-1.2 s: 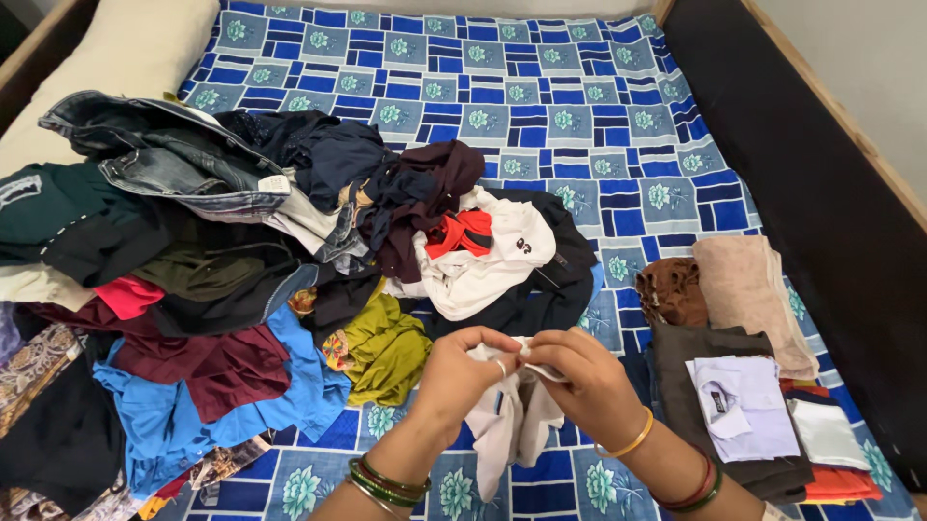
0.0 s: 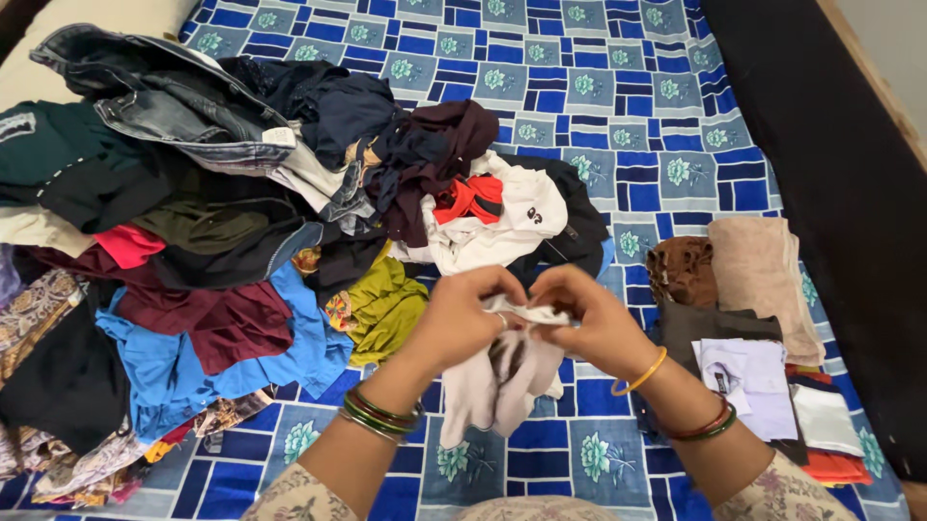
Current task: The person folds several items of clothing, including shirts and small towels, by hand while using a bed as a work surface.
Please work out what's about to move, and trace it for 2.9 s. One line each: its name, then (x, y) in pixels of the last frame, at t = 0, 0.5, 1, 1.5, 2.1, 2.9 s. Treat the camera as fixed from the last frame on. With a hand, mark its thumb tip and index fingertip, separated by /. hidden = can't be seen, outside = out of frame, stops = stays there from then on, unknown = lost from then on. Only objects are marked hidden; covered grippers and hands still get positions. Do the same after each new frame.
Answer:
white shirt with blue-striped trim: (500, 369) (515, 346) (501, 341) (470, 337) (465, 315) (446, 273)
left hand: (518, 321)/(520, 300) (496, 368)/(524, 337) (500, 280)/(510, 277) (415, 242)/(427, 230) (407, 270)/(418, 242) (382, 195)/(379, 147)
right hand: (539, 337)/(538, 295) (583, 292)/(575, 275) (564, 342)/(551, 336) (524, 314)/(515, 309) (495, 295)/(487, 282) (469, 281)/(497, 213)

